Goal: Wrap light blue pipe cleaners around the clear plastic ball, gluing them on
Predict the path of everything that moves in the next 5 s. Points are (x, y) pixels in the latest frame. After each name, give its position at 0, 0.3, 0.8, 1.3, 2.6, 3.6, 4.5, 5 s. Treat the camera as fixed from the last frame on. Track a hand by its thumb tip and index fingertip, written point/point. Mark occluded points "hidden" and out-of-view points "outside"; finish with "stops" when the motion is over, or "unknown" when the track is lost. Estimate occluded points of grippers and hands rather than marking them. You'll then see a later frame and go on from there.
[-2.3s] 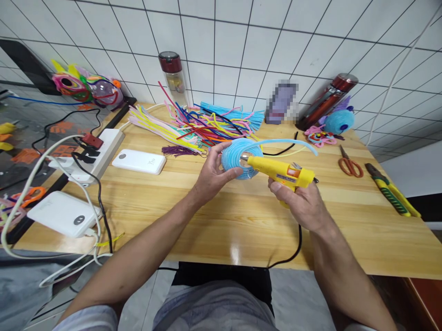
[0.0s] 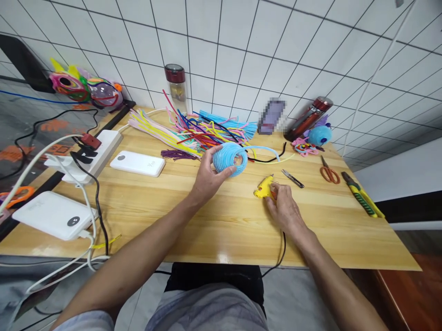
ball wrapped in light blue pipe cleaners: (230, 159) (232, 161) (237, 171) (238, 175) stops
yellow hot glue gun: (265, 188) (265, 185) (262, 178) (262, 178) (262, 178) (262, 178) (262, 178) hidden
left hand: (236, 167)/(221, 148) (237, 170)/(225, 149) (242, 181)/(235, 160) (243, 183)/(239, 161) (244, 185)/(240, 162) (241, 183)/(239, 165) stops
right hand: (267, 196)/(268, 186) (271, 186)/(271, 180) (251, 168)/(249, 167) (249, 171)/(250, 174) (252, 173)/(251, 175) stops

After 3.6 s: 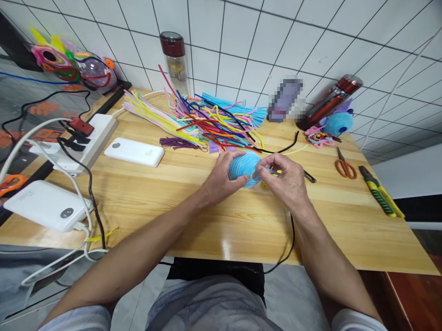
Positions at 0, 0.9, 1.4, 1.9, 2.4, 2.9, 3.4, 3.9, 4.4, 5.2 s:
left hand: (247, 177)/(245, 156) (247, 177)/(247, 155) (246, 175)/(245, 155) (246, 175)/(246, 155) (245, 176)/(243, 156) (247, 177)/(242, 159) (245, 171)/(236, 164) (243, 174)/(232, 165) (242, 173)/(240, 156) (244, 174)/(238, 160)
right hand: (260, 167)/(259, 170) (256, 168)/(255, 170) (258, 168)/(256, 170) (259, 169)/(256, 170) (258, 169)/(256, 169) (258, 169)/(255, 169) (254, 172)/(252, 174) (251, 173)/(251, 175) (257, 172)/(255, 174) (255, 173)/(253, 174)

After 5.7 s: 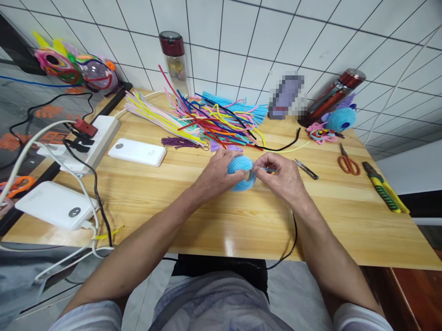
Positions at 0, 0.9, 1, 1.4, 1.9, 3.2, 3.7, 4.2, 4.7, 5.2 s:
ball wrapped in light blue pipe cleaners: (241, 173) (241, 174) (241, 174) (240, 175) (240, 173) (240, 173) (239, 172) (240, 165) (239, 159) (235, 155)
yellow hot glue gun: hidden hidden hidden hidden hidden hidden hidden (277, 176) (277, 179) (311, 166)
left hand: (242, 173)/(244, 155) (244, 172)/(243, 159) (243, 172)/(242, 158) (243, 171)/(241, 158) (242, 168)/(240, 156) (244, 168)/(239, 157) (243, 167)/(241, 155) (240, 157)/(237, 150) (236, 150)/(233, 145) (234, 150)/(227, 140)
right hand: (257, 169)/(256, 170) (257, 170)/(254, 173) (256, 170)/(254, 173) (254, 170)/(252, 173) (258, 168)/(254, 170) (257, 171)/(253, 172) (261, 170)/(257, 168) (276, 177)/(274, 167) (279, 191)/(280, 180) (295, 185)/(291, 169)

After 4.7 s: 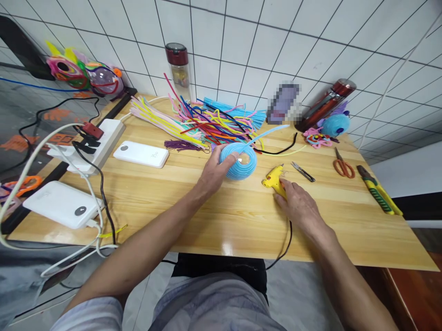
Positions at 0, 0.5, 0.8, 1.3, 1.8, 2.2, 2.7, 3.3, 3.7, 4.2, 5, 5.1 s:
ball wrapped in light blue pipe cleaners: (238, 161) (235, 157) (233, 154) (235, 155) (236, 155) (236, 155) (237, 156) (237, 156) (237, 156) (237, 156) (234, 153) (234, 152)
yellow hot glue gun: (275, 181) (306, 168) (279, 173) (278, 174) (275, 174) (276, 173) (277, 174) (277, 174) (279, 174) (279, 174) (295, 172) (297, 172)
left hand: (236, 152)/(233, 148) (234, 152)/(227, 143) (232, 151)/(224, 140) (235, 153)/(225, 139) (236, 154)/(227, 139) (237, 155)/(227, 139) (237, 155)/(227, 139) (237, 155)/(227, 139) (238, 155)/(228, 139) (239, 156)/(228, 140) (235, 153)/(224, 138) (234, 151)/(222, 137)
right hand: (277, 193)/(278, 182) (292, 185)/(287, 170) (272, 187)/(266, 179) (270, 187)/(263, 181) (269, 187)/(262, 181) (269, 186)/(263, 181) (269, 187)/(263, 182) (271, 188)/(263, 183) (270, 189)/(263, 183) (271, 188)/(264, 183) (289, 190)/(279, 179) (290, 191)/(285, 180)

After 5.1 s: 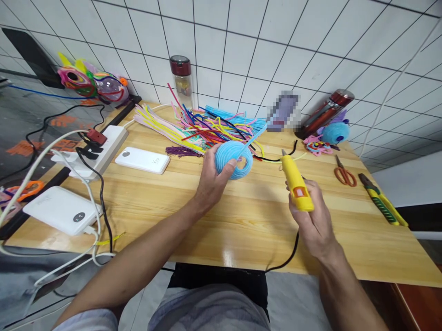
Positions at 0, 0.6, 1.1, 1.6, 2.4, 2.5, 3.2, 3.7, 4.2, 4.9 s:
ball wrapped in light blue pipe cleaners: (233, 160) (238, 164) (240, 168) (239, 168) (239, 173) (239, 174) (239, 178) stops
yellow hot glue gun: (296, 183) (265, 197) stops
left hand: (233, 159)/(222, 145) (239, 166)/(228, 148) (243, 171)/(233, 152) (241, 170)/(230, 152) (242, 176)/(235, 156) (240, 175)/(235, 158) (243, 182)/(241, 162) (247, 183)/(240, 161) (244, 186)/(248, 164) (245, 186)/(248, 167)
right hand: (290, 201)/(285, 189) (278, 182)/(277, 172) (261, 169)/(256, 168) (260, 172)/(251, 171) (258, 174)/(248, 175) (258, 174)/(248, 175) (257, 178)/(253, 179) (259, 179)/(254, 180) (257, 178)/(252, 178) (258, 181)/(253, 182)

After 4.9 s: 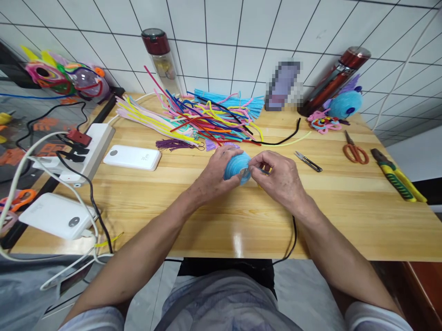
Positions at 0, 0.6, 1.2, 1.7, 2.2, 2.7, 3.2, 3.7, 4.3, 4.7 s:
left hand: (242, 175)/(244, 154) (244, 176)/(244, 154) (240, 170)/(241, 153) (243, 170)/(242, 154) (238, 170)/(242, 154) (241, 169)/(240, 153) (245, 174)/(240, 155) (242, 183)/(244, 159) (246, 176)/(241, 163) (235, 167)/(234, 158)
right hand: (256, 169)/(251, 170) (255, 169)/(250, 170) (251, 169)/(250, 170) (247, 169)/(250, 167) (243, 171)/(250, 168) (249, 171)/(252, 166) (244, 171)/(252, 167) stops

